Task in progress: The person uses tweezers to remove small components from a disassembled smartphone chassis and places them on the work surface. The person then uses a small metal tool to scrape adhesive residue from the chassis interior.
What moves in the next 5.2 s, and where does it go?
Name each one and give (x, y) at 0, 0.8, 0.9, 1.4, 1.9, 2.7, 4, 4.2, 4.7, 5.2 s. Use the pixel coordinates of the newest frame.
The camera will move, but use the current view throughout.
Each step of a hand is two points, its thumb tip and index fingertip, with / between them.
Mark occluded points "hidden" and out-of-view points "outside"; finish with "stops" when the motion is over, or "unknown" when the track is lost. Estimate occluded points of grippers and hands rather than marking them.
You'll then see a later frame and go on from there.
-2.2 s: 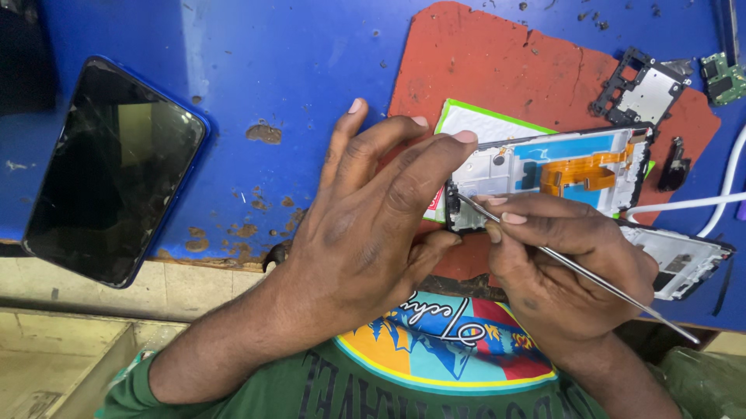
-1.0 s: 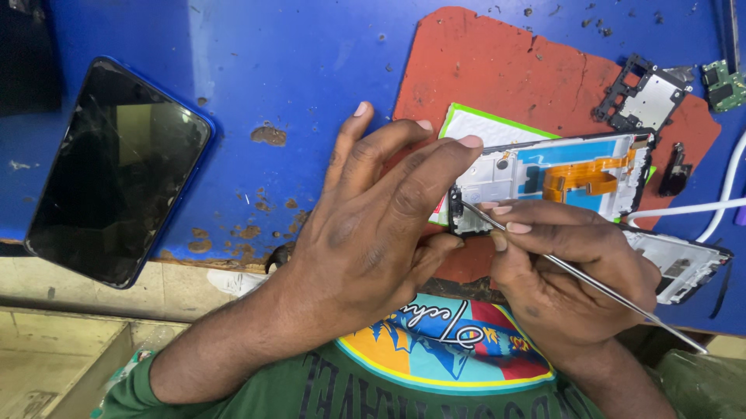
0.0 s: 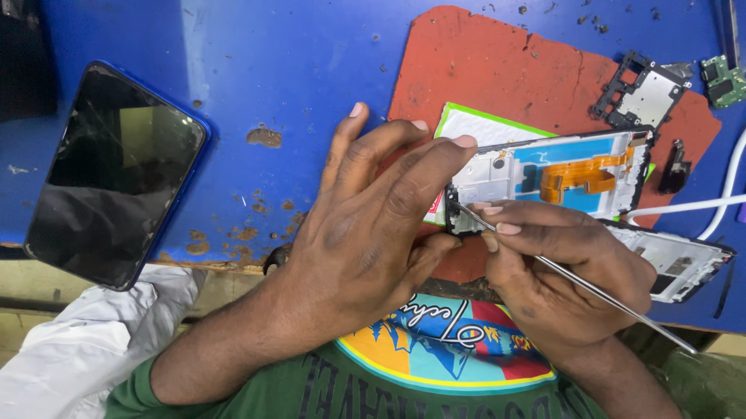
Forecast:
phone display frame with orange flex cable: (548, 180) (548, 179) (549, 179) (547, 179) (546, 179) (545, 179) (512, 146) (459, 103) stops
bare white phone chassis: (674, 262) (674, 262) (674, 262) (674, 262) (674, 262) (674, 262) (674, 262) (674, 262) (610, 216) (625, 220)
metal tweezers: (578, 280) (577, 280) (577, 281) (576, 277) (575, 275) (576, 284) outside (745, 303) (673, 298) (662, 309)
left hand: (449, 242)/(463, 135) (451, 243)/(463, 136) (450, 244)/(461, 138) (450, 243)/(461, 136) (449, 244)/(458, 137) (446, 238)/(460, 138) (407, 205)/(400, 128) (407, 218)/(431, 194) (498, 258)/(555, 174) (511, 267)/(545, 178)
right hand: (493, 225)/(515, 226) (491, 222)/(515, 224) (492, 221)/(517, 224) (491, 224)/(516, 223) (494, 221)/(520, 220) (493, 228)/(515, 228) (735, 293)/outside (737, 308)/outside (599, 267)/(645, 261) (582, 282)/(621, 267)

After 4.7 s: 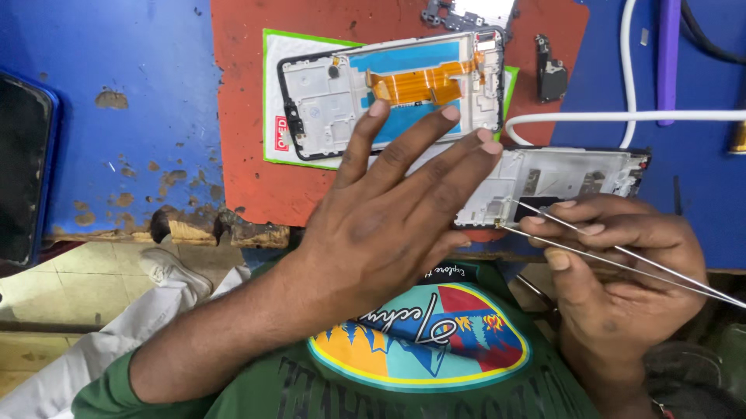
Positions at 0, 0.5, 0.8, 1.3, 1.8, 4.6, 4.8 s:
bare white phone chassis: (548, 186) (558, 189) (565, 190) (566, 193) (558, 191) (542, 183) (542, 183)
metal tweezers: (629, 263) (621, 275) (611, 306) (607, 298) (605, 291) hidden hidden
small flat metal blade: hidden hidden hidden hidden hidden (409, 193) (429, 205)
left hand: (459, 243)/(491, 151) (469, 250)/(480, 157) (485, 252)/(474, 143) (483, 259)/(467, 143) (479, 255)/(474, 149) (396, 211)/(417, 180) (424, 216)/(427, 205)
right hand: (556, 241)/(599, 229) (541, 257)/(579, 238) (528, 263)/(561, 251) (519, 254)/(551, 238) (512, 247)/(549, 231) unknown

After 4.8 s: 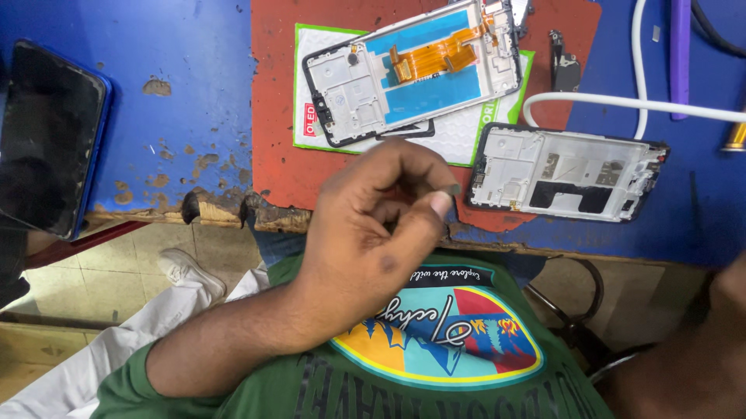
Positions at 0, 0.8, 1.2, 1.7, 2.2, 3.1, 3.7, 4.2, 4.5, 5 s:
bare white phone chassis: (564, 172) (564, 172) (564, 172) (564, 172) (564, 172) (564, 172) (583, 161) (585, 150) stops
small flat metal blade: (449, 191) (512, 206) (509, 215) (506, 225) (520, 276) (499, 242) (543, 199) (521, 192) (514, 192) (501, 198)
left hand: (443, 202)/(447, 191) (500, 230)/(492, 224) (502, 232)/(497, 225) (503, 242)/(490, 241) (512, 309)/(499, 299) (486, 259)/(488, 239) (513, 225)/(513, 109) (517, 228)/(518, 108) (520, 228)/(520, 109) (483, 176)/(510, 117)
right hand: (722, 208)/(721, 191) (524, 237)/(519, 211) (517, 241)/(517, 231) (515, 248)/(512, 243) (542, 290)/(533, 311) (507, 251)/(523, 232) (562, 207)/(565, 187) (542, 198)/(540, 167) (535, 198)/(535, 171) (519, 196)/(514, 172)

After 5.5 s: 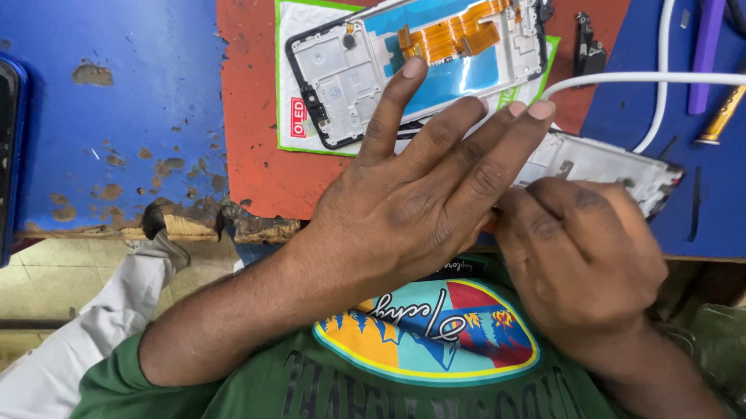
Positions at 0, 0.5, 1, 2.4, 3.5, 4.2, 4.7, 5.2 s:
bare white phone chassis: (585, 166) (580, 182) (572, 181) (579, 181) (593, 167) (593, 164) (590, 178) (584, 166)
small flat metal blade: (501, 203) (496, 205) (491, 206) hidden (516, 195) (516, 198) (514, 197) (507, 199)
left hand: (491, 182)/(523, 118) (487, 190)/(518, 118) (487, 200)/(513, 118) (489, 195)/(513, 106) (497, 212)/(526, 121) (507, 214)/(525, 116) (511, 218)/(522, 122) (499, 224)/(521, 126)
right hand: (505, 205)/(512, 182) (498, 204)/(504, 195) (509, 206)/(512, 193) (499, 218)/(497, 195) (534, 198)/(537, 184) (539, 203)/(539, 184) (532, 210)/(529, 200) (527, 208)/(530, 193)

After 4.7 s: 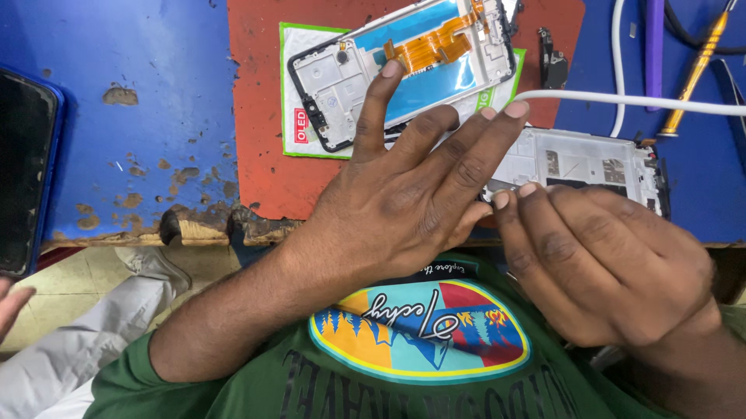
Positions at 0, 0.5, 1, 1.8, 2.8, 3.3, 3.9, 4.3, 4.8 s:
bare white phone chassis: (571, 166) (564, 156) (565, 151) (565, 158) (569, 158) (568, 159) (571, 158) (576, 163) (572, 168)
small flat metal blade: (499, 187) (494, 191) (489, 190) (483, 190) (491, 187) (492, 186) (500, 186) (567, 170) (638, 154)
left hand: (499, 210)/(502, 115) (488, 216)/(502, 120) (467, 185)/(497, 119) (475, 211)/(498, 112) (479, 210)/(478, 152) (468, 192)/(470, 159) (466, 175)/(459, 167) (470, 185)/(468, 166) (464, 183)/(465, 169)
right hand: (517, 200)/(513, 189) (513, 198)/(514, 184) (498, 200)/(495, 175) (502, 198)/(507, 182) (506, 194)/(530, 189) (506, 190)/(527, 193) (505, 189)/(534, 187) (601, 184)/(626, 183) (716, 171)/(700, 165)

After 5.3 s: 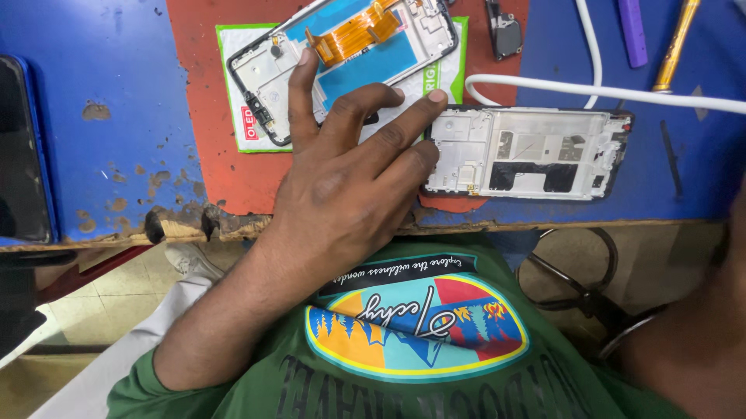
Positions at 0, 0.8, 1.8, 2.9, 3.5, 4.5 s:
bare white phone chassis: (525, 152) (522, 154) (499, 142) (472, 143) (483, 143) (485, 149)
metal tweezers: hidden (592, 264) (421, 206) (415, 183) (408, 191) (421, 216)
left hand: (410, 171)/(413, 160) (410, 168)/(413, 159) (424, 203)/(420, 135) (431, 220)/(410, 116) (428, 209)/(413, 122) (431, 182)/(426, 122)
right hand: (712, 167)/(709, 156) (520, 233)/(539, 226) (437, 173)/(445, 162) (447, 171)/(442, 155) (437, 187)/(438, 170) (433, 185)/(448, 181)

